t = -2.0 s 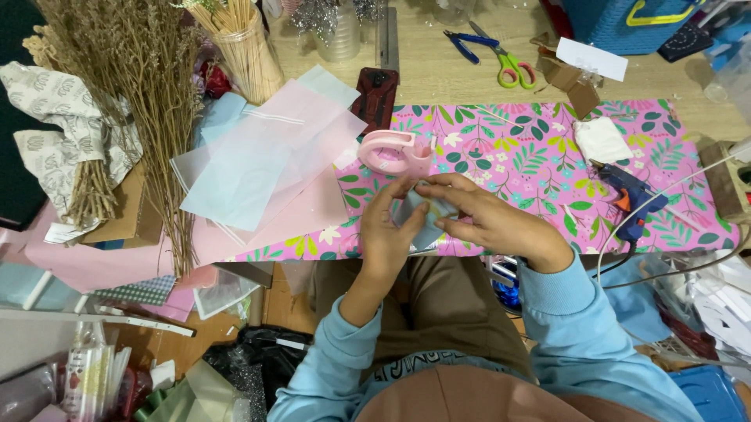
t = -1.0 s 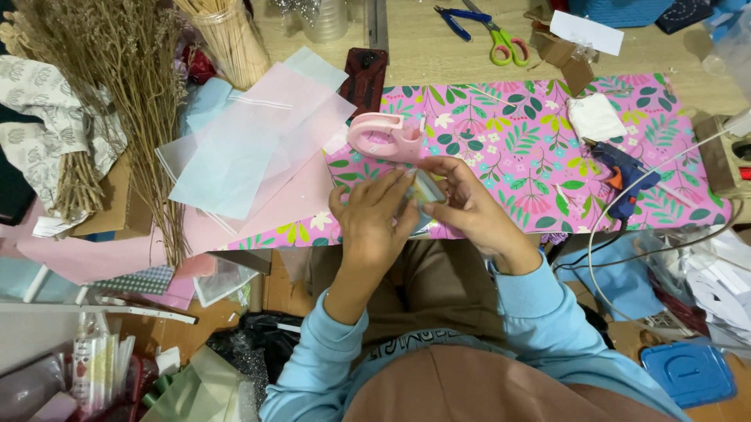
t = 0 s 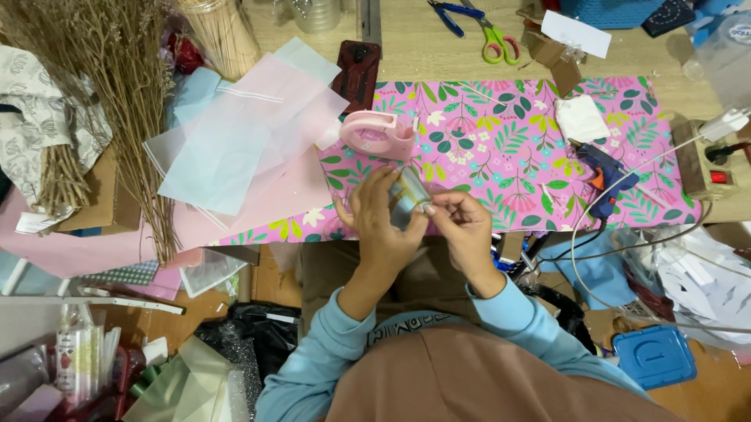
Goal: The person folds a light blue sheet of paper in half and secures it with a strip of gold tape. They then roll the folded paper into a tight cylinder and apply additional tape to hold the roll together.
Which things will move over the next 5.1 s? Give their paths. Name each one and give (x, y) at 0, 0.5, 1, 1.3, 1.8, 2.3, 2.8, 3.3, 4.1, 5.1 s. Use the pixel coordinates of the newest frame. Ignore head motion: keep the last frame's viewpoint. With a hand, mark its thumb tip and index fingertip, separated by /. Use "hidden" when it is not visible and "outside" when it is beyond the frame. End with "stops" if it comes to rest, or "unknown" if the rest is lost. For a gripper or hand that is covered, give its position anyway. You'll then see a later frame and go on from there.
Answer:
light blue paper roll with gold stripe: (410, 197) (407, 204) (403, 207) (403, 207) (406, 208) (410, 205) (413, 208) (410, 207) (409, 209) (416, 217)
left hand: (418, 209)/(398, 175) (420, 217)/(401, 182) (414, 219)/(397, 185) (413, 217)/(398, 183) (415, 217)/(400, 183) (416, 216)/(403, 184) (419, 215)/(405, 184) (419, 219)/(407, 186) (425, 225)/(408, 184) (428, 231)/(421, 197)
right hand: (425, 206)/(434, 195) (429, 210)/(433, 204) (423, 221)/(420, 215) (424, 222)/(421, 218) (430, 217)/(426, 202) (429, 211)/(427, 196) (431, 222)/(435, 213) (429, 226)/(427, 223) (427, 229)/(423, 228) (425, 191)/(419, 190)

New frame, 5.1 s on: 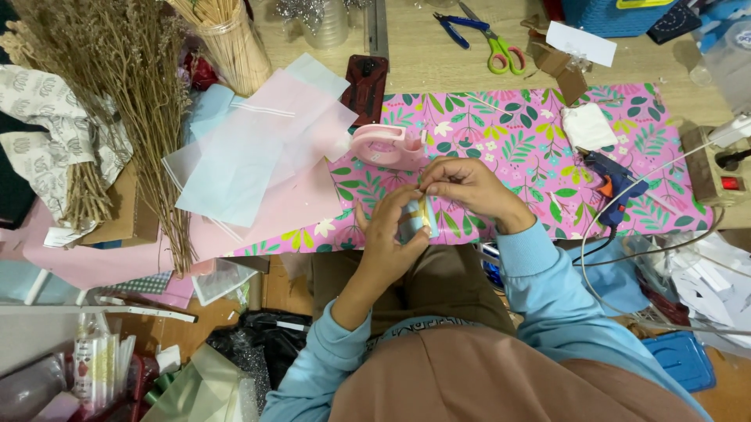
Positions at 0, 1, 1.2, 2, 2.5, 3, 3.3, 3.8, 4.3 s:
right hand: (426, 191)/(421, 190) (425, 189)/(422, 191) (422, 189)/(419, 190) (414, 191)/(414, 182) (423, 192)/(419, 191) (422, 187)/(419, 192) (416, 189)/(418, 192) (416, 186)/(416, 181) (434, 142)/(436, 119)

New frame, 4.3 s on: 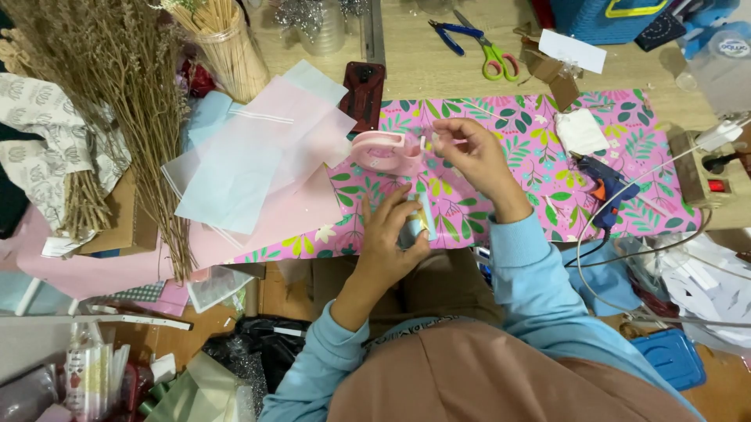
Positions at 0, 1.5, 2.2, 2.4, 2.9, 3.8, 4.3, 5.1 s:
pink tape dispenser: (387, 152) (393, 180) (397, 180) (397, 180) (398, 179) (396, 176) stops
right hand: (431, 147)/(432, 125) (424, 169)/(420, 170) (440, 167)/(440, 169) (449, 169)/(448, 173) (444, 178)/(448, 178) (450, 206)/(448, 208) (425, 199)/(421, 201) (424, 200)/(420, 199)

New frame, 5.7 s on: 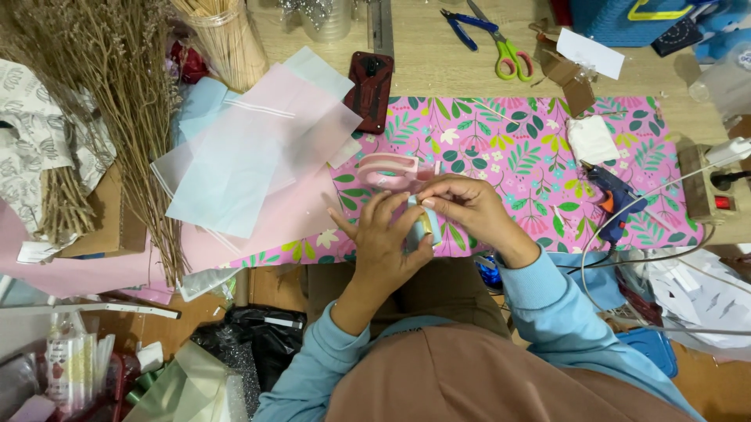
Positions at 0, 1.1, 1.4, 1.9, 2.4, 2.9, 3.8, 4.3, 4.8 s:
pink tape dispenser: (395, 172) (395, 172) (395, 172) (397, 174) (396, 182) (397, 193) (403, 188) stops
left hand: (433, 235)/(423, 208) (431, 236)/(428, 215) (433, 238)/(429, 217) (435, 238)/(433, 215) (442, 244)/(440, 223) (447, 245)/(444, 221) (439, 234)/(438, 214) stops
right hand: (422, 205)/(418, 200) (408, 197)/(405, 191) (406, 190)/(397, 178) (451, 146)/(450, 145) (425, 172)/(419, 171) (426, 185)/(422, 182) (452, 164)/(451, 168) (442, 170)/(446, 168) (441, 164)/(445, 162)

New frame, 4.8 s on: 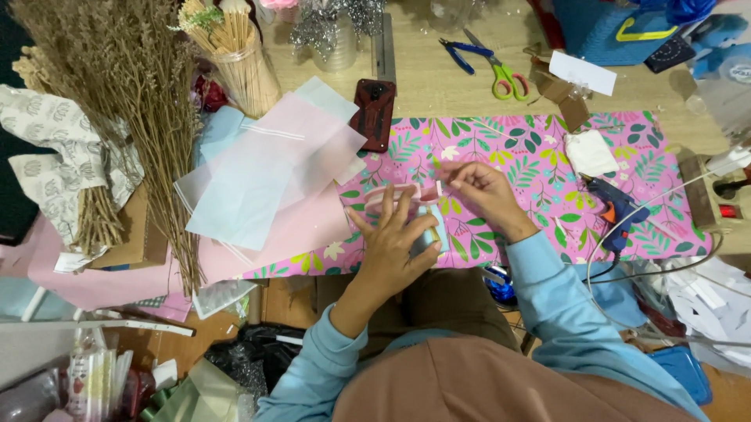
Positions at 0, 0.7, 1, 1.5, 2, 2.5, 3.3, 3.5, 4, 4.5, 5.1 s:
light blue paper roll with gold stripe: (427, 231) (427, 227) (433, 229) (427, 262) (418, 273) (414, 269) (413, 272) (414, 269) (416, 275) stops
left hand: (439, 242)/(436, 225) (445, 242)/(437, 220) (457, 252)/(435, 218) (431, 273)/(425, 258) (435, 295)/(435, 289) (429, 287)/(444, 282) (418, 282)/(427, 272) (420, 284)/(428, 272) (423, 291)/(435, 282) (421, 291)/(433, 281) (427, 292)/(446, 281)
right hand: (440, 178)/(444, 176) (422, 257)/(477, 217) (427, 251)/(476, 211) (451, 272)/(484, 203) (454, 278)/(472, 214) (444, 278)/(479, 207) (458, 270)/(452, 268) (446, 266)/(442, 265) (442, 269)/(439, 269) (441, 279)/(441, 269) (447, 279)/(445, 247)

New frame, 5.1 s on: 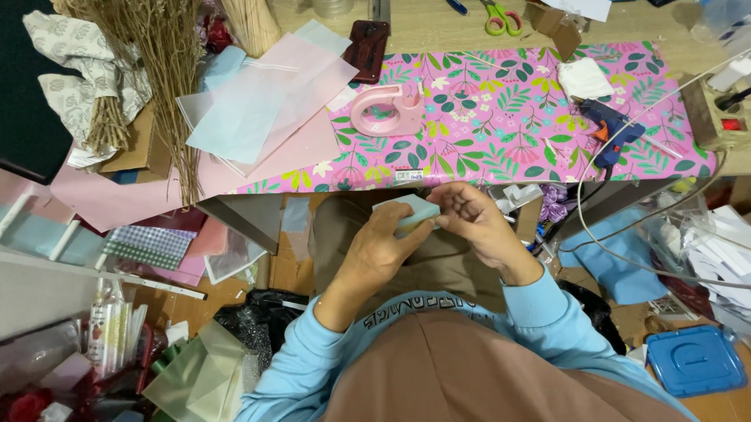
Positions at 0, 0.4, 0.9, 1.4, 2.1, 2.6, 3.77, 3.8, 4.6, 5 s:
light blue paper roll with gold stripe: (408, 212) (410, 210) (413, 209) (412, 213) (401, 167) (395, 141) (400, 187) (400, 188) (414, 204) (411, 204)
left hand: (414, 230)/(431, 217) (416, 226)/(438, 216) (415, 224)/(426, 205) (416, 227)/(421, 203) (375, 172)/(356, 142) (379, 154)/(371, 121) (380, 192)/(353, 154) (380, 192)/(353, 155) (380, 201)/(373, 166) (397, 209)/(371, 168)
right hand: (434, 220)/(432, 190) (433, 212)/(431, 182) (428, 203)/(423, 178) (432, 203)/(424, 181) (432, 180)/(437, 141) (416, 155)/(411, 124) (452, 184)/(443, 154) (450, 188)/(443, 158) (446, 194)/(456, 176) (435, 207)/(453, 178)

